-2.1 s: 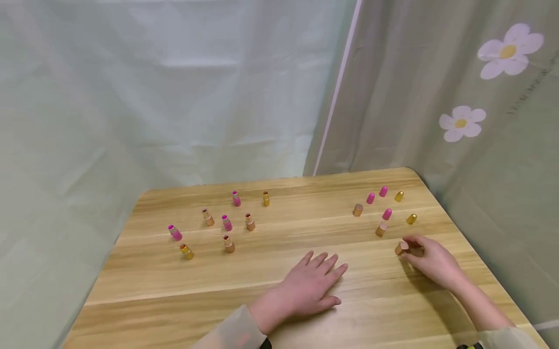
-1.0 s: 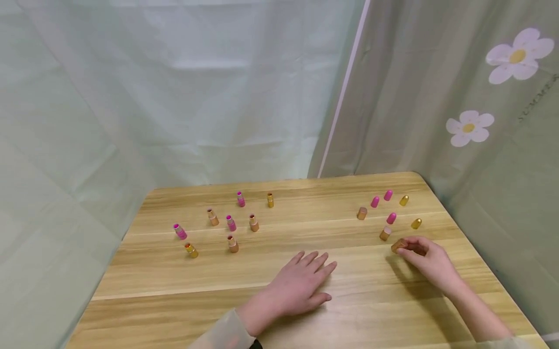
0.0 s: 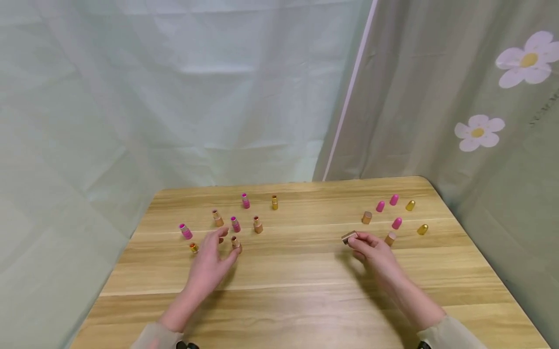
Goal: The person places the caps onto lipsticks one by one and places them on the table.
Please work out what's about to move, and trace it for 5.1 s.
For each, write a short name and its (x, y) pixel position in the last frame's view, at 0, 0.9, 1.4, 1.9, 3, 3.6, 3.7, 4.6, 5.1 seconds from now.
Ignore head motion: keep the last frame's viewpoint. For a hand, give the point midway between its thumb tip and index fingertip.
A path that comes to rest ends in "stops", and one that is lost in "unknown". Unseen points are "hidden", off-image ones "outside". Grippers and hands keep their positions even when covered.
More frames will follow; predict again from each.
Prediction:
rose-gold lipstick cap: (348, 237) (339, 237) (338, 235) (334, 226) (328, 225) (313, 229) (312, 229) (305, 233) (305, 231)
rose-gold lipstick body: (236, 243) (236, 244) (244, 244) (269, 234) (284, 229) (288, 233) (288, 233) (290, 237) (294, 240)
left hand: (223, 240) (226, 248) (234, 248) (258, 241) (271, 234) (279, 236) (280, 237) (285, 240) (287, 240)
right hand: (340, 239) (331, 239) (331, 236) (326, 228) (320, 226) (304, 230) (304, 231) (297, 233) (297, 232)

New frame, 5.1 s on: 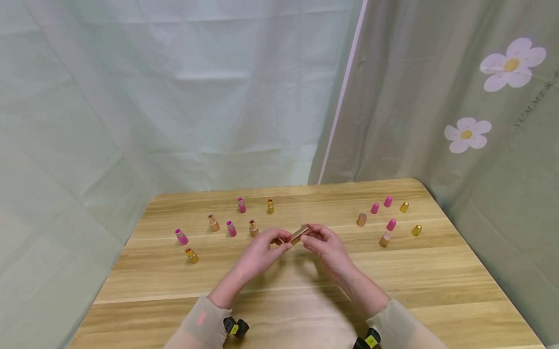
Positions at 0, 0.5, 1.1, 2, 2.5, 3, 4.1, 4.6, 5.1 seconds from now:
rose-gold lipstick cap: (300, 233) (304, 232) (319, 211) (311, 194) stops
rose-gold lipstick body: (290, 241) (294, 242) (314, 221) (310, 203) stops
left hand: (283, 242) (284, 243) (284, 254) (284, 271) (282, 274) (280, 272) (285, 270) (307, 269) (323, 270)
right hand: (293, 234) (290, 240) (308, 218) (302, 200) (302, 195) (302, 192) (346, 210) (384, 232) (379, 239)

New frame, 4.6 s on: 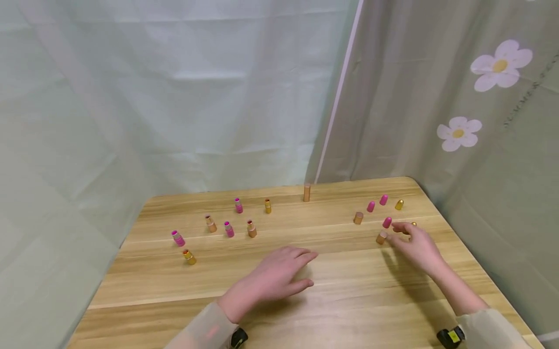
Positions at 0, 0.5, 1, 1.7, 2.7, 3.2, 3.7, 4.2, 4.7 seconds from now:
rose-gold lipstick cap: (381, 238) (381, 237) (382, 236) (380, 235) (357, 235) (344, 237) (339, 240) (338, 241) (335, 242)
rose-gold lipstick body: (252, 229) (252, 229) (252, 229) (252, 229) (252, 229) (252, 229) (252, 228) (264, 237) (278, 255)
left hand: (306, 268) (321, 268) (329, 269) (326, 269) (245, 220) (238, 230) (243, 233) (256, 242) (269, 259)
right hand: (380, 230) (376, 237) (374, 238) (371, 235) (350, 235) (335, 238) (331, 240) (330, 241) (327, 242)

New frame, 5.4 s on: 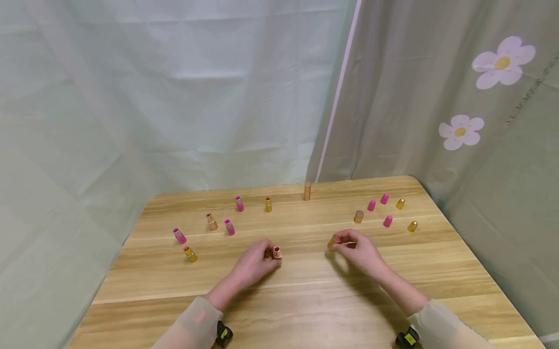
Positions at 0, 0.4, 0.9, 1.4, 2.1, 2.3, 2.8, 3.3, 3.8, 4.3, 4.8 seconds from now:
rose-gold lipstick cap: (333, 241) (330, 237) (326, 235) (322, 235) (309, 237) (306, 238) (300, 242) (300, 242) (301, 239) (302, 236) (303, 231)
rose-gold lipstick body: (277, 253) (273, 247) (275, 243) (278, 242) (285, 241) (285, 242) (284, 245) (286, 246) (292, 249) (295, 247) (298, 242)
left hand: (269, 259) (264, 253) (265, 249) (267, 246) (275, 246) (276, 246) (280, 248) (280, 249) stops
right hand: (324, 243) (323, 239) (320, 236) (315, 235) (302, 239) (298, 239) (294, 243) (294, 242) (294, 240) (290, 244) (292, 238)

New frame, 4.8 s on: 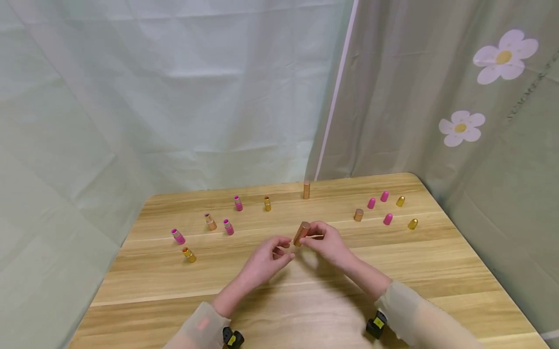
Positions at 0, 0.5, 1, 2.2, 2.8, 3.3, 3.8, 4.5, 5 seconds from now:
rose-gold lipstick cap: (302, 231) (313, 208) (309, 199) stops
rose-gold lipstick body: (297, 241) (311, 218) (309, 208) stops
left hand: (284, 249) (290, 264) (284, 269) (280, 268) (286, 263) (296, 256) (312, 254) (317, 259) (308, 258)
right hand: (292, 237) (304, 214) (301, 203) (305, 199) (330, 200) (354, 205) (353, 213) (348, 215) (343, 217)

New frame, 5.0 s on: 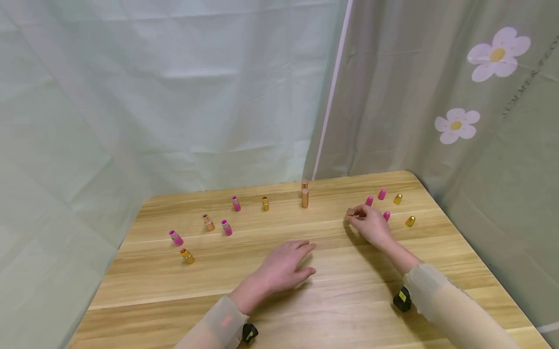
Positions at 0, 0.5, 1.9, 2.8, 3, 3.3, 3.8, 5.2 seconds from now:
rose-gold lipstick cap: (349, 214) (347, 217) (341, 219) (339, 221) (338, 221) (337, 221) (339, 224) (342, 223)
rose-gold lipstick body: (209, 223) (209, 223) (208, 222) (211, 207) (223, 202) (248, 218) (266, 244) (270, 250)
left hand: (306, 257) (279, 249) (199, 223) (203, 212) (215, 208) (242, 223) (260, 251) (262, 256)
right hand: (340, 216) (338, 216) (335, 219) (332, 221) stops

